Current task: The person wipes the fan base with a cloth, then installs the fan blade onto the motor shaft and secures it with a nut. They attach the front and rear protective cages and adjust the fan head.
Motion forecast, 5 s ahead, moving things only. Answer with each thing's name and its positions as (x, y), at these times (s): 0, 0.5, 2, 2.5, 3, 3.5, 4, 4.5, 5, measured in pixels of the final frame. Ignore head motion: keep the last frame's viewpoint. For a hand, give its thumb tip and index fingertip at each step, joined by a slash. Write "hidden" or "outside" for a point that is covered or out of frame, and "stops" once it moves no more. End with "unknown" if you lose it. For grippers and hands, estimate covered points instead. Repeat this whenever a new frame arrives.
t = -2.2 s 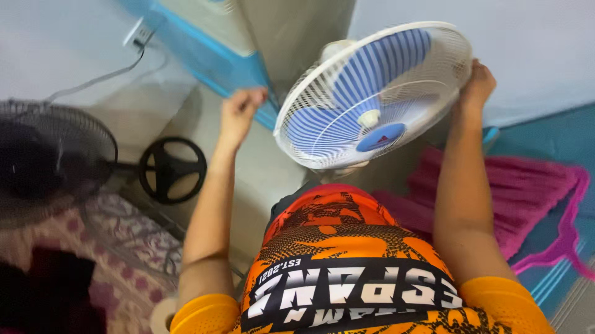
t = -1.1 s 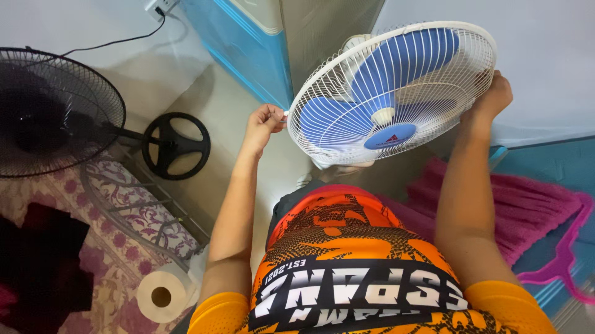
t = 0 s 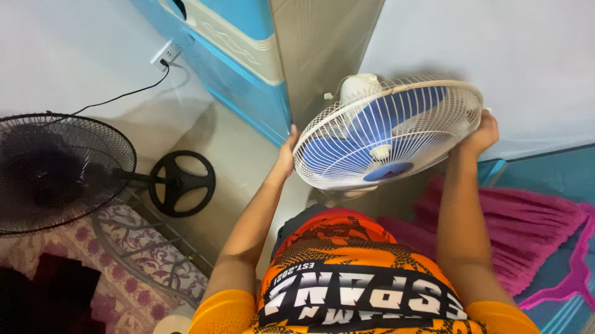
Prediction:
white electric fan with blue blades: (382, 139) (385, 152) (364, 152) (349, 145) (376, 128) (396, 104) (391, 100) (393, 100) (380, 103)
left hand: (292, 129)/(314, 135) (380, 110)/(387, 95) (424, 148)/(443, 97) (448, 140)/(452, 120) (349, 201)/(354, 196) (320, 160)/(313, 145) (341, 152)/(341, 143) (333, 152)/(336, 149) (326, 152)/(329, 150)
right hand: (483, 114)/(476, 114) (468, 123)/(462, 121) (433, 107)/(428, 109) (447, 104)/(438, 102) (451, 151)/(438, 141) (411, 135)/(452, 118) (369, 142)/(429, 120) (373, 139)/(428, 119) (421, 131)/(438, 127)

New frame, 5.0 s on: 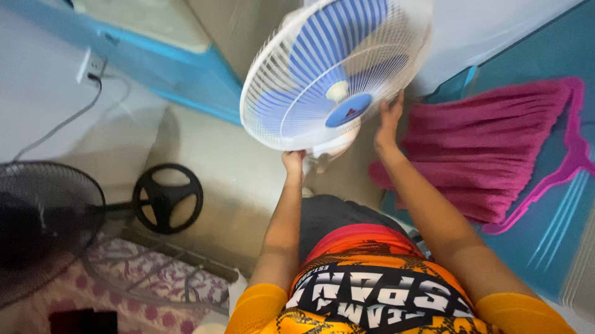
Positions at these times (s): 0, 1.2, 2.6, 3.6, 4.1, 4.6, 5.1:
white electric fan with blue blades: (337, 79) (339, 86) (370, 101) (369, 93) (361, 96) (340, 73) (322, 78)
left hand: (296, 143)/(298, 140) (284, 147)/(296, 143) (446, 73)/(449, 43) (447, 62)/(446, 35) (449, 75)/(461, 45) (230, 97)/(232, 88) (219, 78)/(234, 68)
right hand: (384, 102)/(402, 90) (426, 40)/(411, 43) (373, 142)/(354, 136) (401, 117)/(391, 104) (409, 95)/(398, 87) (426, 21)/(416, 32) (419, 54)/(407, 51)

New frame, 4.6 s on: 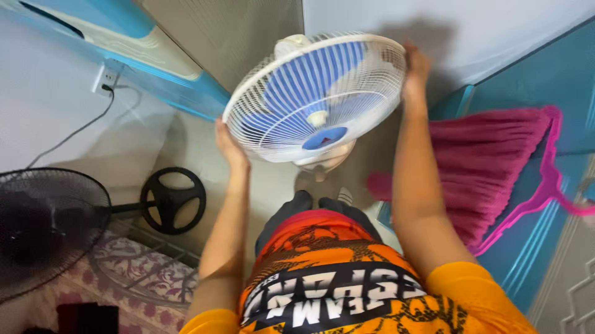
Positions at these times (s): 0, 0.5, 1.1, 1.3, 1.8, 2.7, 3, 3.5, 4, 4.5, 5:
white electric fan with blue blades: (316, 104) (289, 111) (285, 124) (284, 122) (280, 123) (224, 130) stops
left hand: (218, 121)/(222, 111) (208, 103)/(224, 92) (202, 99)/(218, 102) (204, 102)/(218, 97) (210, 103)/(210, 88) (244, 149)/(221, 124) (254, 157)/(237, 133) (257, 160)/(244, 137) (259, 164)/(248, 142) stops
right hand: (413, 44)/(405, 53) (404, 77)/(393, 74) (398, 83)/(388, 92) (396, 89)/(386, 85) (397, 84)/(394, 71) (335, 133)/(361, 109) (329, 141)/(351, 118) (329, 155)/(341, 132) (324, 153)/(336, 130) stops

